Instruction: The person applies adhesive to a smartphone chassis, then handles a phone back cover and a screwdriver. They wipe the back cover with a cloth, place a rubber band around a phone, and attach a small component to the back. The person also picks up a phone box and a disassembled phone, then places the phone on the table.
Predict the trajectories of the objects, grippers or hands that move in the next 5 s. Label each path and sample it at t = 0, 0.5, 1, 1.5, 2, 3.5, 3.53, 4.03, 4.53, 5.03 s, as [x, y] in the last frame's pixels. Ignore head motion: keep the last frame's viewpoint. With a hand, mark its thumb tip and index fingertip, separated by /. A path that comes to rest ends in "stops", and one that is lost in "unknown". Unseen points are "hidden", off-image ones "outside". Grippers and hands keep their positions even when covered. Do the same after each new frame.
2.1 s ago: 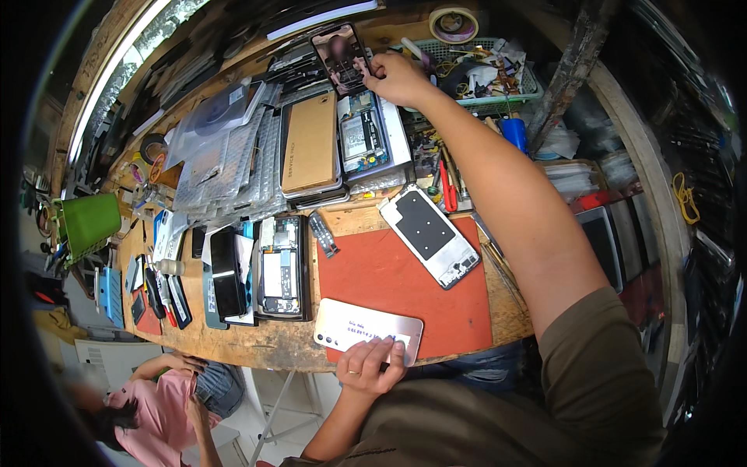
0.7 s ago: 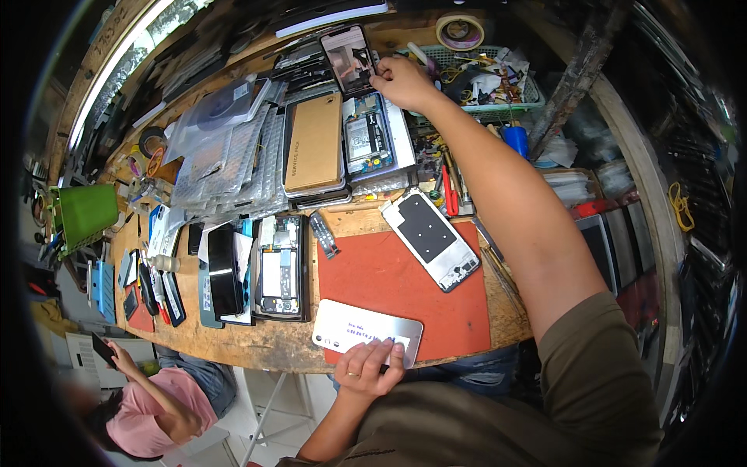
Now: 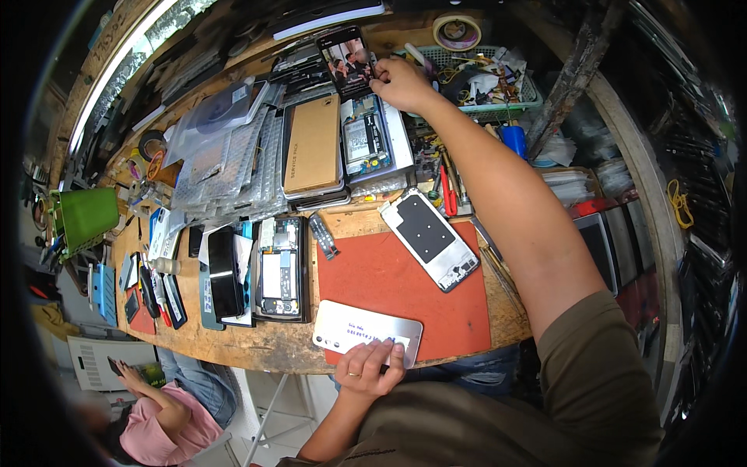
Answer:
small white wiping cloth: [483, 84] [483, 84] [483, 84] [483, 84] [483, 84] [464, 320] [466, 322] [440, 344] [389, 333] [444, 304]
left hand: [393, 349]/[397, 352] [393, 348]/[398, 352] [394, 347]/[397, 352] [403, 347]/[404, 339] [407, 356]/[408, 316] [454, 329]/[452, 315] [459, 333]/[455, 318] [436, 347]/[435, 332] [370, 360]/[358, 354] [172, 200]/[171, 198]
right hand: [367, 82]/[378, 79] [364, 78]/[375, 81] [373, 86]/[379, 78] [415, 47]/[411, 44] [493, 60]/[493, 55] [473, 323]/[474, 317] [478, 323]/[478, 317] [450, 352]/[448, 340] [387, 359]/[376, 347] [423, 327]/[427, 323]

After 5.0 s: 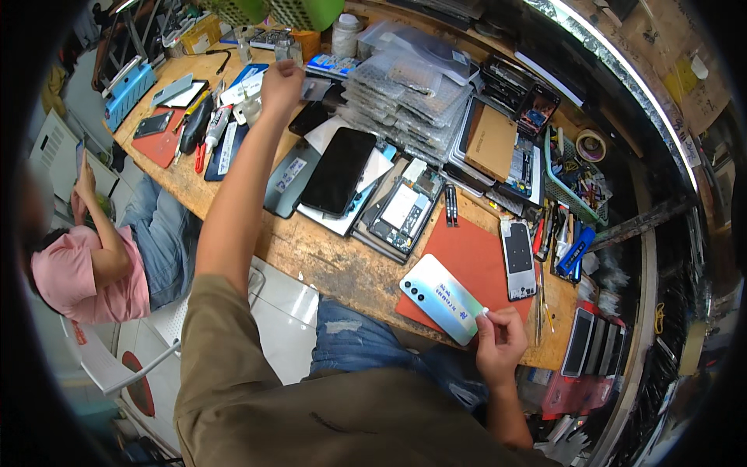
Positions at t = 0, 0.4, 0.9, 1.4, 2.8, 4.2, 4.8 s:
small white wiping cloth: [484, 313] [471, 325] [471, 323] [457, 213] [291, 100] [457, 207] [388, 282]
clear glass pump bottle: [288, 54] [295, 54] [323, 57] [255, 129] [273, 125] stops
left hand: [300, 68]/[294, 66] [288, 57]/[270, 48] [303, 68]/[283, 57] [281, 140]/[255, 119] [294, 145]/[272, 121] [235, 128]/[234, 109] [442, 371]/[463, 337]
right hand: [478, 319]/[484, 317] [473, 327]/[479, 323] [472, 326]/[480, 323] [457, 225]/[458, 215] [290, 99]/[291, 95] [465, 211]/[463, 202] [399, 287]/[402, 283]

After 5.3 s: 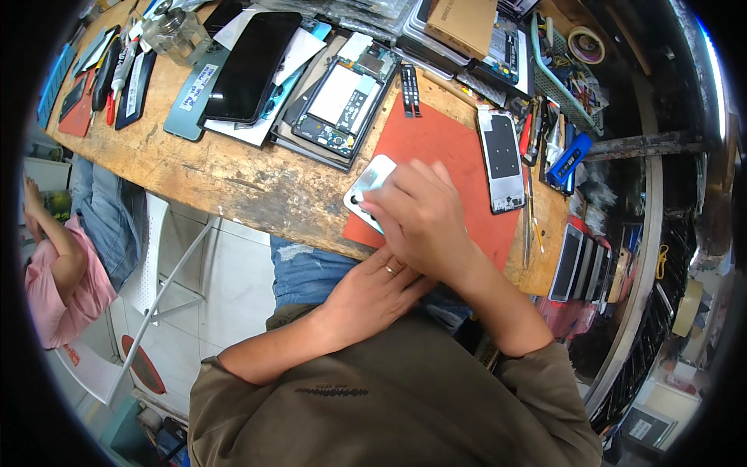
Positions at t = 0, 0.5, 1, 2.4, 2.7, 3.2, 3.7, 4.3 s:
small white wiping cloth: [361, 201] [346, 197] [364, 175] [453, 235] [428, 273] [324, 199] [438, 268] hidden
left hand: [412, 299]/[429, 270] [428, 311]/[435, 274] [432, 308]/[444, 268] [410, 283]/[433, 260] [399, 269]/[431, 253] [250, 207]/[256, 194] [388, 284]/[406, 268] [382, 305]/[385, 285]
right hand: [367, 209]/[372, 204] [365, 209]/[366, 202] [360, 191]/[366, 187] [463, 239]/[471, 239] [438, 286]/[444, 278] [345, 231]/[352, 231] [445, 274]/[453, 272] [377, 173]/[380, 173]

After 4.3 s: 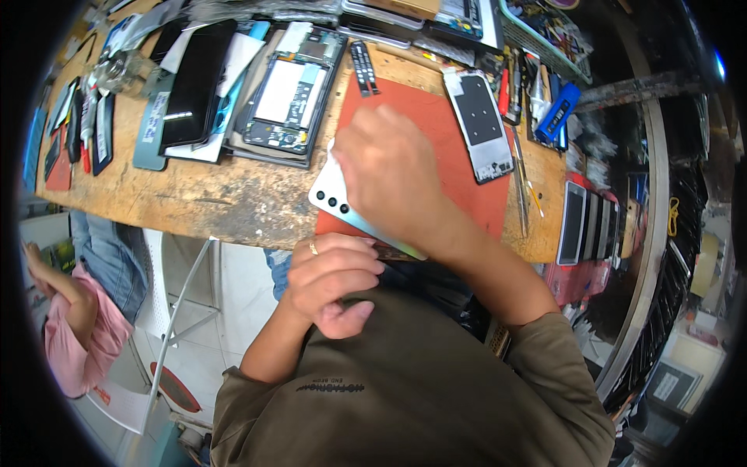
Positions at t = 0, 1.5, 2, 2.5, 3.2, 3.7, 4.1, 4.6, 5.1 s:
silver smartphone with handwritten label: [371, 204] [371, 204] [373, 204] [399, 137] [399, 117] [401, 117] [398, 115] [394, 118] [401, 117]
small white wiping cloth: hidden [416, 259] [545, 12] [538, 16] stops
thin yellow rubber band: hidden hidden hidden hidden hidden [508, 121] [441, 108] [444, 111] [448, 114]
left hand: [369, 299]/[368, 279] [307, 224]/[292, 255] [390, 259]/[413, 204] [428, 132]/[417, 122] [434, 104]/[424, 97] [430, 99]/[422, 95] [442, 119]/[428, 95] [430, 109]/[419, 91] [448, 114]/[432, 98]
right hand: [343, 162]/[346, 161] [428, 272]/[433, 269] [589, 51]/[606, 40] [505, 120]/[507, 119] [517, 124]/[515, 119] [504, 128]/[512, 122] [452, 117]/[449, 99] [487, 137]/[490, 120] [456, 123]/[455, 122]

